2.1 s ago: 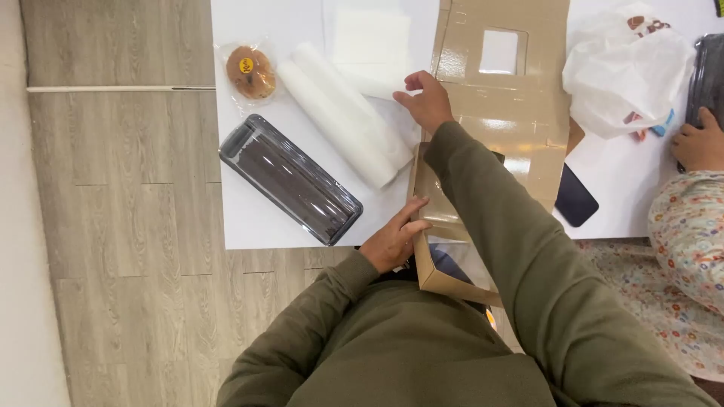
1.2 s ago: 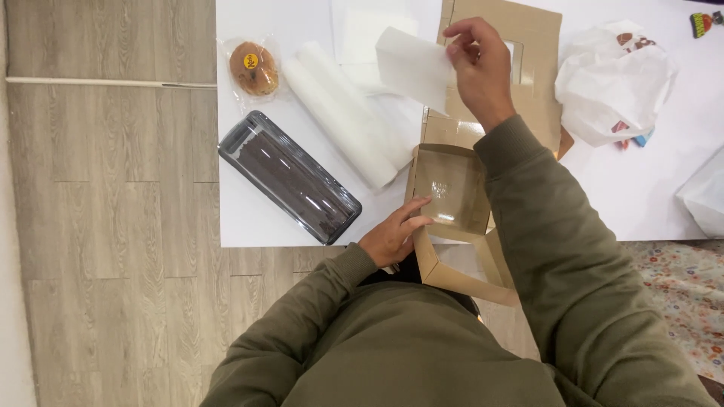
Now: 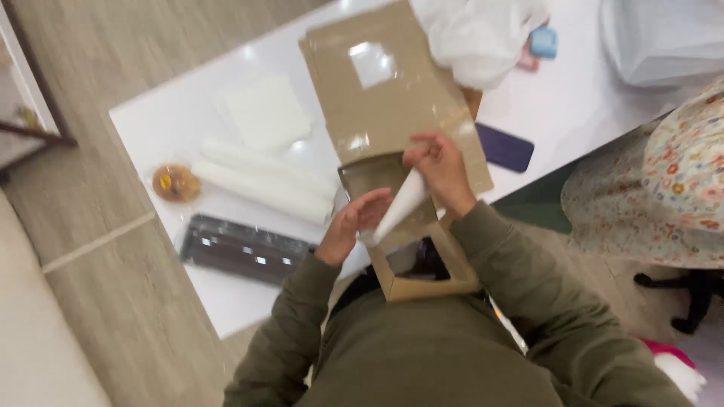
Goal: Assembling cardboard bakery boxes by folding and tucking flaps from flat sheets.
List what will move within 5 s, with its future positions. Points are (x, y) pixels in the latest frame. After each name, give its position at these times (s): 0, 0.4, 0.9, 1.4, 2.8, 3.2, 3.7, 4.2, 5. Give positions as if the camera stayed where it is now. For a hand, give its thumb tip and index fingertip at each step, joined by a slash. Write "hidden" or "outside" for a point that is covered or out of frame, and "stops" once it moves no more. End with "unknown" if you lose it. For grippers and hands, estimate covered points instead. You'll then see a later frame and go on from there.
assembled brown bakery box with window lid: (407, 232) (407, 232) (413, 230) (408, 235) (394, 234) (393, 221) (403, 227) (396, 209) (392, 222)
single white paper liner: (400, 206) (384, 170) (389, 201) (385, 211) (370, 199) (372, 205) (391, 205) (398, 221) (395, 222)
left hand: (348, 209)/(386, 190) (372, 187)/(358, 167) (361, 222)/(349, 185) (354, 219)/(354, 214) (382, 290)/(373, 235) (379, 265)/(362, 224) (383, 263)/(359, 230) (379, 230)/(348, 205) (376, 233)/(353, 229)
right hand: (405, 153)/(412, 138) (422, 140)/(428, 121) (416, 202)/(404, 163) (406, 197)/(391, 179) (384, 218)/(366, 212) (441, 186)/(402, 184) (450, 267)/(443, 210) (427, 223)/(439, 196) (418, 220)/(427, 217)

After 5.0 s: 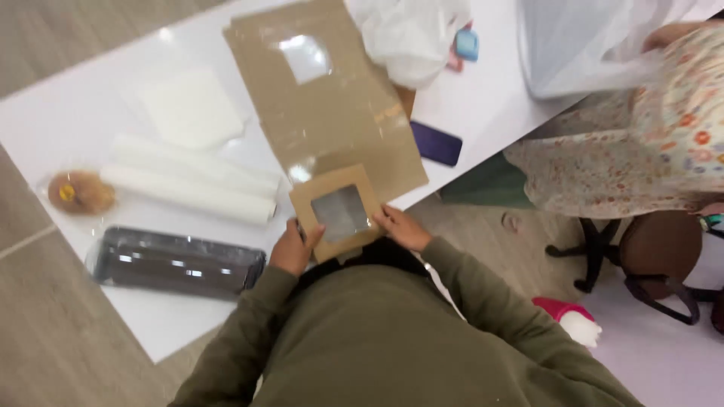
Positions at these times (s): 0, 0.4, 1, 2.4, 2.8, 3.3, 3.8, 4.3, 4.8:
assembled brown bakery box with window lid: (338, 213) (338, 213) (330, 223) (80, 88) (86, 57) (82, 76) (82, 76) (120, 83) (106, 21)
single white paper liner: (340, 213) (339, 209) (329, 223) hidden hidden hidden hidden hidden hidden
left hand: (322, 225)/(298, 222) (324, 221)/(305, 230) (275, 197)/(253, 185) outside (30, 52)/outside (159, 93)/(130, 60) (293, 193)/(290, 172) (72, 83)/(63, 103) (65, 57)/(66, 60)
right hand: (363, 210)/(371, 205) (366, 211)/(370, 213) (368, 210)/(368, 203) (393, 204)/(385, 197) (408, 232)/(402, 227) (423, 205)/(426, 195) (422, 178)/(442, 160) (458, 207)/(465, 193) (451, 184)/(458, 166)

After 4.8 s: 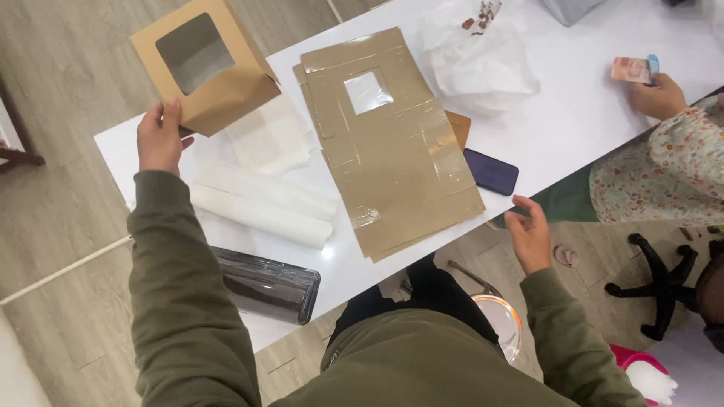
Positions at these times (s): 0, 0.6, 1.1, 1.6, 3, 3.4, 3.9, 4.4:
assembled brown bakery box with window lid: (207, 68) (437, 184) (442, 200) (396, 201) (321, 245) (322, 249) (354, 247) (377, 238)
single white paper liner: hidden (416, 185) (410, 192) (395, 178) hidden hidden hidden hidden
stack of white paper liners: (271, 138) (271, 138) (271, 138) (271, 138) (266, 135) (257, 148) (278, 127) (434, 189)
left hand: (172, 98)/(170, 99) (417, 239)/(381, 213) (401, 253)/(386, 226) (332, 204)/(303, 188) (349, 262)/(316, 234) (353, 264)/(318, 235) (358, 261)/(320, 232) (356, 250)/(318, 219)
right hand: (509, 215)/(516, 197) (453, 207)/(456, 176) (459, 219)/(451, 184) (426, 232)/(419, 231) (282, 140)/(304, 113) (276, 150)/(284, 121) (297, 127)/(300, 120) (453, 190)/(448, 168)

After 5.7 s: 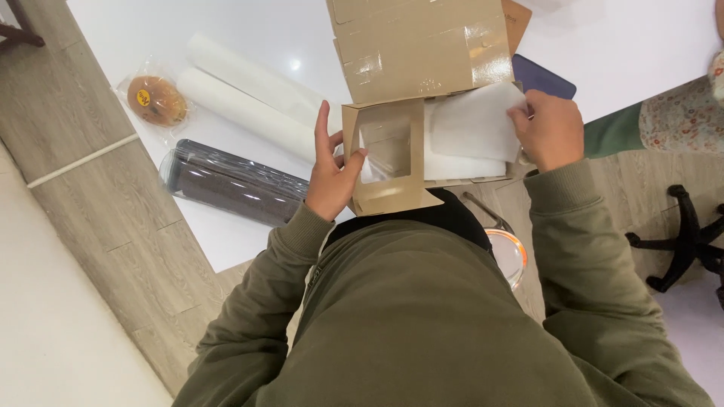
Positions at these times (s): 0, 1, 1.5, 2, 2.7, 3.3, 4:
assembled brown bakery box with window lid: (421, 153) (446, 140) (335, 57) (259, 9) (224, 31) (212, 16) (212, 16)
stack of white paper liners: (473, 130) (422, 119) (372, 77) outside (262, 38) (254, 36) (254, 36)
left hand: (360, 154)/(321, 106) (423, 238)/(419, 141) (334, 110)/(290, 79) (248, 12)/outside (234, 75)/(164, 68) (390, 176)/(366, 165) (378, 163)/(362, 159)
right hand: (517, 114)/(526, 116) (467, 148)/(468, 145) (446, 111)/(448, 112) (493, 137)/(494, 139) (492, 132)/(529, 103) (519, 120)/(518, 111) (529, 101)/(510, 83)

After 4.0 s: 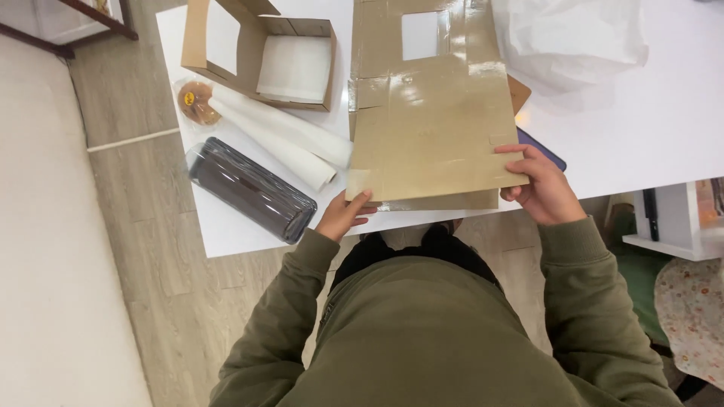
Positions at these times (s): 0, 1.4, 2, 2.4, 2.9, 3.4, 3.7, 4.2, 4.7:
flat cardboard box blank with window: (430, 96) (413, 104) (415, 104) (404, 107) (386, 112) (381, 110) (385, 110) (401, 109) (407, 119)
left hand: (369, 192)/(360, 186) (376, 220)/(387, 192) (387, 201)/(378, 191) (387, 197)/(376, 197) (387, 193)/(372, 203) (387, 195)/(373, 206) (384, 197)/(371, 206) (351, 183)/(356, 191) (381, 213)/(380, 186)
right hand: (510, 166)/(498, 147) (438, 207)/(429, 200) (435, 199)/(445, 205) (435, 194)/(448, 199) (434, 195)/(452, 188) (437, 196)/(450, 192) (437, 196)/(450, 193) (450, 190)/(461, 185) (463, 218)/(479, 178)

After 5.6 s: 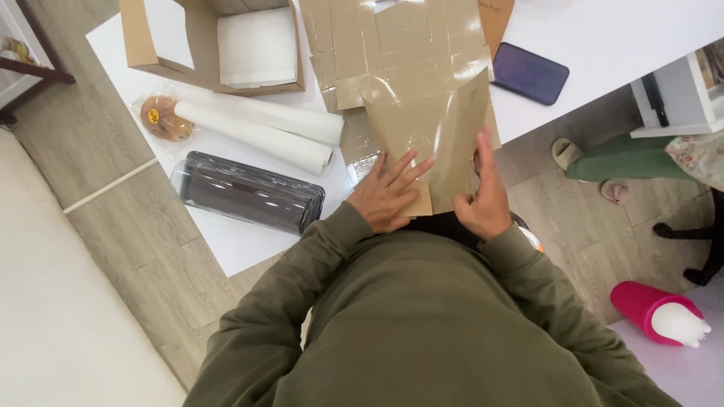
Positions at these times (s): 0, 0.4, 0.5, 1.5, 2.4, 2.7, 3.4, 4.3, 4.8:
left hand: (408, 218)/(413, 194) (384, 171)/(345, 141) (366, 143)/(332, 122) (409, 148)/(401, 156) (384, 137)/(369, 124) (387, 127)/(371, 121) (402, 128)/(391, 102) (426, 132)/(393, 105) (430, 136)/(393, 106)
right hand: (466, 197)/(484, 132) (459, 196)/(437, 149) (452, 196)/(429, 155) (457, 145)/(435, 133) (462, 117)/(474, 93) (458, 106)/(482, 91) (445, 114)/(437, 83) (433, 112)/(438, 84) (434, 116)/(438, 88)

